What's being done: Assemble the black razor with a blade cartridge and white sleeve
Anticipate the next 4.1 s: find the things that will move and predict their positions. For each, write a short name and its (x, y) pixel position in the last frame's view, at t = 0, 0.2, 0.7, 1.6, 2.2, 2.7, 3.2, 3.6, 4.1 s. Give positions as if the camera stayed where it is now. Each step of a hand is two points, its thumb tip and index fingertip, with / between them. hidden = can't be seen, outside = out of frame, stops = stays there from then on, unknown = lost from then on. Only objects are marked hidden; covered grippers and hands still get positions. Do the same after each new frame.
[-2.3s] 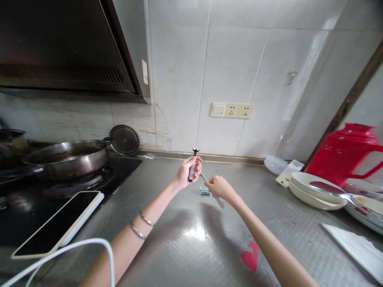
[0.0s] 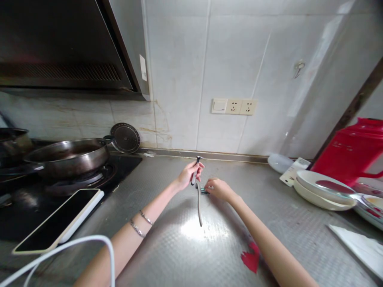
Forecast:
black and silver razor handle: (195, 172) (195, 172) (195, 173) (189, 166) (191, 164) (189, 165) (189, 165) (196, 168) (201, 173)
black and green blade cartridge: (204, 189) (204, 189) (205, 189) (204, 161) (205, 161) (202, 161) (203, 162) (207, 156) (203, 159)
left hand: (201, 165)/(203, 167) (201, 166)/(203, 168) (201, 165)/(203, 168) (197, 160)/(197, 162) (201, 161)/(199, 164) (198, 160)/(197, 162) (198, 161)/(197, 163) (197, 163)/(200, 167) (206, 174)/(205, 174)
right hand: (207, 189)/(205, 191) (207, 189)/(206, 191) (208, 189)/(206, 191) (207, 164)/(206, 160) (207, 165)/(205, 160) (209, 163)/(206, 161) (208, 163)/(207, 162) (211, 159)/(210, 158) (209, 162)/(208, 160)

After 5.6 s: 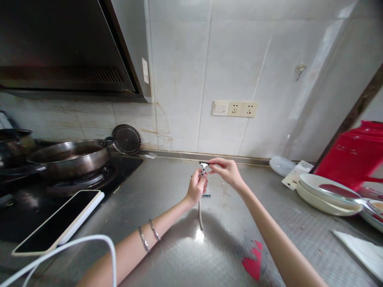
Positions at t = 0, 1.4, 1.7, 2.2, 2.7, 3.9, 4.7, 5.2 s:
black and silver razor handle: (202, 175) (196, 175) (196, 191) (193, 199) stops
black and green blade cartridge: (204, 163) (196, 159) (193, 181) (190, 186) stops
dark green blade cartridge: (192, 176) (192, 176) (192, 176) (192, 176) (192, 176) (203, 178) (206, 191) (205, 192)
left hand: (208, 174)/(206, 176) (201, 166)/(199, 167) (187, 159)/(185, 160) (187, 164)/(186, 165) (187, 173)/(188, 174) (199, 178)/(200, 179) stops
right hand: (210, 166)/(207, 164) (197, 181)/(199, 189) (198, 196)/(202, 203) (193, 202)/(199, 208) (214, 175)/(216, 182) (208, 179)/(206, 178) (213, 190)/(211, 191) (212, 191)/(209, 191)

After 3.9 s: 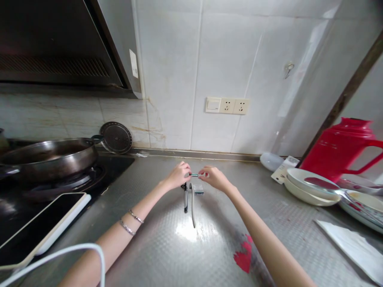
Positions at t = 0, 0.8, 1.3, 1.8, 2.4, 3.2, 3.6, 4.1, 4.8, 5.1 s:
black and silver razor handle: (186, 199) (186, 199) (186, 199) (186, 199) (186, 198) (232, 191) (237, 196) (242, 207) stops
white toothbrush-like stick: (193, 206) (193, 206) (193, 206) (193, 206) (193, 206) (194, 211) (195, 209) (211, 203) (258, 210) (252, 207)
black and green blade cartridge: (184, 186) (184, 186) (184, 186) (184, 186) (183, 185) (227, 179) (230, 184) stops
dark green blade cartridge: (195, 175) (199, 188) stops
left hand: (191, 176)/(192, 176) (190, 174)/(190, 173) (190, 175)/(190, 174) (186, 165)/(186, 167) (177, 170)/(178, 174) (195, 198)/(186, 205) (196, 204)/(192, 206) (207, 197)/(204, 200) (195, 195)/(191, 182) (194, 197)/(194, 180)
right hand: (200, 177)/(199, 175) (206, 187)/(204, 189) (204, 189)/(202, 189) (197, 186)/(201, 191) (186, 199)/(186, 195) (231, 190)/(234, 199) (236, 195)/(240, 197) (213, 183)/(216, 192) (247, 193)/(251, 202) (244, 193)/(246, 200)

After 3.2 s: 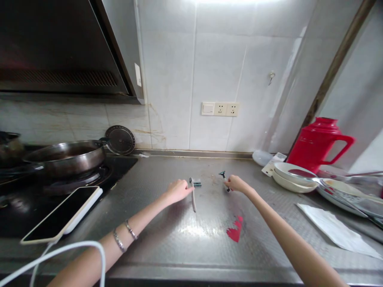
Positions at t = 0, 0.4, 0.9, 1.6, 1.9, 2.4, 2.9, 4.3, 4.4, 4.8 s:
black and silver razor handle: (226, 182) (230, 186) stops
white toothbrush-like stick: (193, 195) (194, 195) (206, 186) (244, 193) (240, 191) stops
dark green blade cartridge: (197, 183) (197, 183) (197, 183) (197, 183) (197, 183) (197, 182) (215, 184) (246, 189) stops
clear plastic blade case: (197, 183) (197, 183) (197, 183) (197, 183) (197, 183) (196, 183) (215, 185) (246, 189) stops
left hand: (194, 188)/(186, 194) (195, 194)/(192, 197) (204, 187)/(202, 190) (194, 186)/(190, 176) (193, 189)/(193, 175) (194, 187)/(195, 176) (212, 190)/(214, 176) (163, 178)/(166, 177) (163, 178)/(166, 177) (167, 180)/(167, 183)
right hand: (225, 182)/(228, 189) (230, 186)/(233, 188) (209, 174)/(212, 183) (239, 184)/(243, 192) (237, 185)/(239, 191) (235, 180)/(239, 184) (220, 196)/(215, 180) (251, 194)/(244, 184) (249, 192)/(245, 181) (218, 175)/(222, 179)

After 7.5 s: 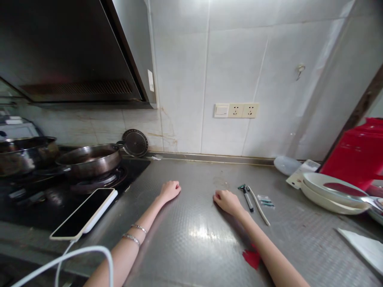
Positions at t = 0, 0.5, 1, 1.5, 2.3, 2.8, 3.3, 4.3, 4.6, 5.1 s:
black and silver razor handle: (247, 199) (247, 199) (247, 198) (228, 184) (202, 185) (189, 188) (191, 190) (193, 191) stops
white toothbrush-like stick: (258, 205) (258, 205) (258, 205) (258, 205) (258, 205) (258, 205) (257, 204) (206, 199) stops
black and green blade cartridge: (242, 187) (242, 187) (241, 187) (223, 172) (198, 176) (189, 177) (192, 179) stops
left hand: (178, 187)/(177, 191) (178, 187)/(177, 190) (178, 186)/(177, 190) (187, 187)/(185, 192) (205, 184)/(201, 192) (190, 186)/(188, 189) (193, 188)/(190, 190) (196, 189)/(193, 190) (196, 189)/(193, 191) (193, 181)/(189, 186)
right hand: (215, 196)/(218, 201) (248, 194)/(248, 195) (251, 199)/(248, 196) (230, 189)/(231, 190) (204, 193)/(204, 191) (226, 184)/(226, 186) (253, 197)/(258, 202) (206, 194)/(208, 197) (206, 194)/(207, 196) (249, 190)/(246, 184)

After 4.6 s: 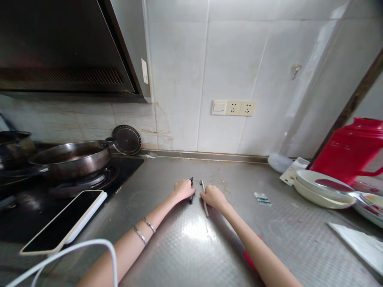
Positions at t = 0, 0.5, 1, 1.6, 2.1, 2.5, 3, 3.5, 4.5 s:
black and silver razor handle: (191, 191) (192, 192) (192, 192) (192, 192) (192, 192) (192, 192) (192, 192) (192, 192) (184, 177)
black and green blade cartridge: (191, 179) (191, 179) (191, 179) (191, 179) (191, 179) (191, 179) (191, 179) (191, 179) (190, 170)
dark green blade cartridge: (263, 199) (263, 199) (264, 198) (226, 191) (213, 190) stops
clear plastic blade case: (263, 199) (263, 199) (264, 199) (226, 192) (213, 191) stops
left hand: (193, 188)/(190, 190) (191, 180)/(186, 186) (192, 179)/(189, 185) (210, 183)/(210, 180) (185, 181)/(186, 185) (169, 178)/(167, 183) (168, 180)/(168, 184) (180, 180)/(177, 184) (187, 169)/(190, 176)
right hand: (204, 193)/(205, 196) (247, 189)/(244, 182) (270, 204)/(261, 192) (231, 196)/(226, 179) (217, 195)/(212, 179) (237, 182)/(241, 189) (240, 185)/(243, 192) stops

